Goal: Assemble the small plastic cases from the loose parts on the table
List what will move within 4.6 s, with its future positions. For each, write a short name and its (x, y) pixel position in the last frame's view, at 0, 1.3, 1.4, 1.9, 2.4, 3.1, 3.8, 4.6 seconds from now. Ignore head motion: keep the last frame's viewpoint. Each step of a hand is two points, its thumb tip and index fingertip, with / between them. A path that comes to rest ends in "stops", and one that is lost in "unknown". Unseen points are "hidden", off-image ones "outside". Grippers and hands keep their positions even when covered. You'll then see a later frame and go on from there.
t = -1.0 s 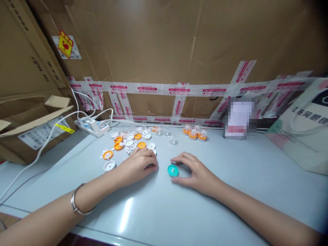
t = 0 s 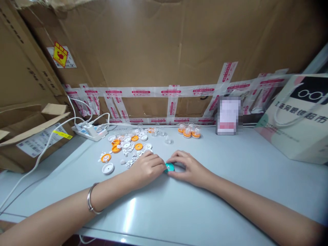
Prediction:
small white gear: hidden hidden hidden hidden hidden hidden (173, 155) (173, 162)
left hand: (164, 168)/(166, 169) (129, 144)/(131, 147) (126, 146)/(128, 148) (120, 150)/(124, 151) (118, 151)/(125, 152) (120, 149)/(122, 151) (139, 153)/(141, 154) (164, 188)/(171, 173)
right hand: (169, 173)/(166, 165) (169, 174)/(164, 163) (169, 175)/(165, 163) (169, 172)/(165, 164) (169, 171)/(165, 165) (168, 171)/(165, 165) (173, 157)/(171, 154) (172, 161)/(174, 160)

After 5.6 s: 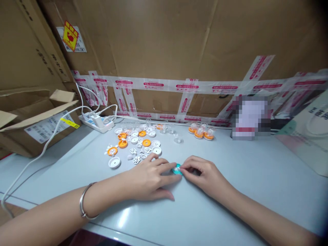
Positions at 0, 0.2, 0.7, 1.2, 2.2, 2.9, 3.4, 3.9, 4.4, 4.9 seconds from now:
white round plastic cover: (157, 151) (157, 151) (157, 151) (157, 151) (157, 150) (174, 165) (177, 168) (173, 159) (171, 159) (173, 162)
left hand: (175, 200)/(182, 178) (174, 200)/(182, 178) (173, 195)/(182, 178) (170, 183)/(178, 172) (159, 155)/(158, 150) (172, 170)/(181, 159) (176, 173)/(182, 163) (172, 160)/(177, 152) (171, 156)/(174, 153) (172, 167)/(176, 156)
right hand: (182, 169)/(179, 173) (184, 175)/(179, 176) (184, 174)/(178, 170) (184, 175)/(178, 172) (177, 175)/(180, 168) (179, 177)/(177, 168) stops

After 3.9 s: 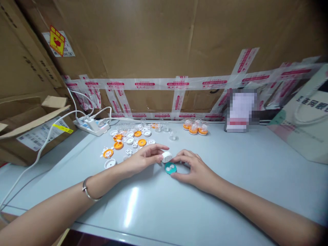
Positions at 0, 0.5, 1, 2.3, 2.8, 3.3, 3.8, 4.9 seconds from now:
teal round plastic base: (171, 168) (171, 169) (171, 168) hidden (170, 170) (175, 166) (176, 162) hidden
white round plastic cover: (167, 156) (164, 156) (166, 159) (168, 167) (166, 164) (171, 162) (170, 162) (173, 164)
left hand: (165, 157)/(170, 149) (164, 153)/(168, 150) (166, 164)/(170, 153) (170, 175)/(170, 166) (168, 171)/(170, 164) (172, 171)/(172, 159) (171, 169)/(175, 151) (171, 169)/(176, 158)
right hand: (174, 173)/(170, 164) (173, 173)/(170, 164) (173, 174)/(170, 164) (173, 175)/(170, 167) (173, 170)/(169, 160) (172, 166)/(174, 160) (177, 160)/(174, 160) (176, 160)/(175, 163)

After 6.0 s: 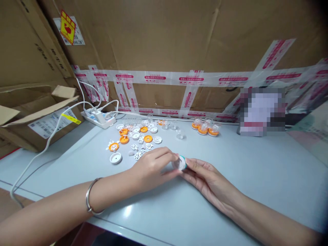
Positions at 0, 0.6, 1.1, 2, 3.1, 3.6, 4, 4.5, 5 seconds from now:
white round plastic cover: (180, 163) (179, 161) (176, 154) (181, 161) (183, 163) (180, 159) (183, 161) (176, 169) (175, 171)
left hand: (180, 170)/(179, 162) (180, 169)/(180, 158) (177, 160)/(179, 150) (180, 167)/(180, 159) (180, 168)/(184, 165) (179, 166)/(185, 151) (177, 165)/(188, 159) (175, 174)/(188, 167) (172, 178)/(177, 173)
right hand: (185, 159)/(183, 162) (187, 158)/(183, 160) (189, 155)/(186, 156) (188, 157)/(184, 160) (186, 159)/(182, 160) (185, 162)/(181, 160) (185, 162)/(183, 161) (183, 165)/(183, 157) (180, 178)/(178, 169)

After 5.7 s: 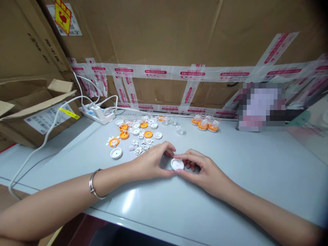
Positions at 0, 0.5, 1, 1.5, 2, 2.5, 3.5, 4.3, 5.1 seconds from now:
teal round plastic base: hidden hidden (176, 155) (176, 159) (176, 156) (178, 154) (178, 178) (177, 178) (177, 172)
white round plastic cover: (177, 165) (178, 164) (180, 154) (179, 157) (179, 155) (181, 152) (181, 172) (181, 174) (180, 169)
left hand: (175, 174)/(176, 156) (175, 173)/(177, 154) (179, 165)/(176, 151) (180, 165)/(178, 158) (180, 162)/(184, 152) (179, 159)/(180, 146) (179, 184)/(177, 171) (181, 183)/(173, 172) (179, 177)/(186, 163)
right hand: (178, 169)/(171, 159) (180, 171)/(169, 162) (180, 159)/(179, 151) (179, 159)/(173, 154) (181, 160)/(174, 152) (181, 156)/(176, 147) (185, 179)/(173, 163) (184, 181)/(171, 166) (182, 170)/(175, 180)

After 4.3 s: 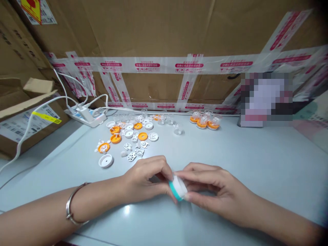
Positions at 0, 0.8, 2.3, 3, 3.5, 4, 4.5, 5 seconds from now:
teal round plastic base: (175, 191) (175, 184) (179, 169) (186, 158) (186, 155) stops
white round plastic cover: (180, 187) (178, 179) (178, 159) (179, 157) (179, 154) (177, 152) (178, 153) (178, 155)
left hand: (181, 199)/(171, 184) (178, 190)/(185, 171) (170, 168)/(177, 166) (176, 165)/(174, 168) (179, 162)/(177, 166) (180, 157)/(174, 161) (179, 160)/(175, 163) (179, 161)/(174, 158)
right hand: (184, 196)/(168, 177) (181, 181)/(173, 193) (183, 164)/(172, 153) (183, 163)/(178, 149) (189, 156)/(184, 153) (192, 153)/(181, 149) (191, 154)/(182, 149) (188, 156)/(181, 149)

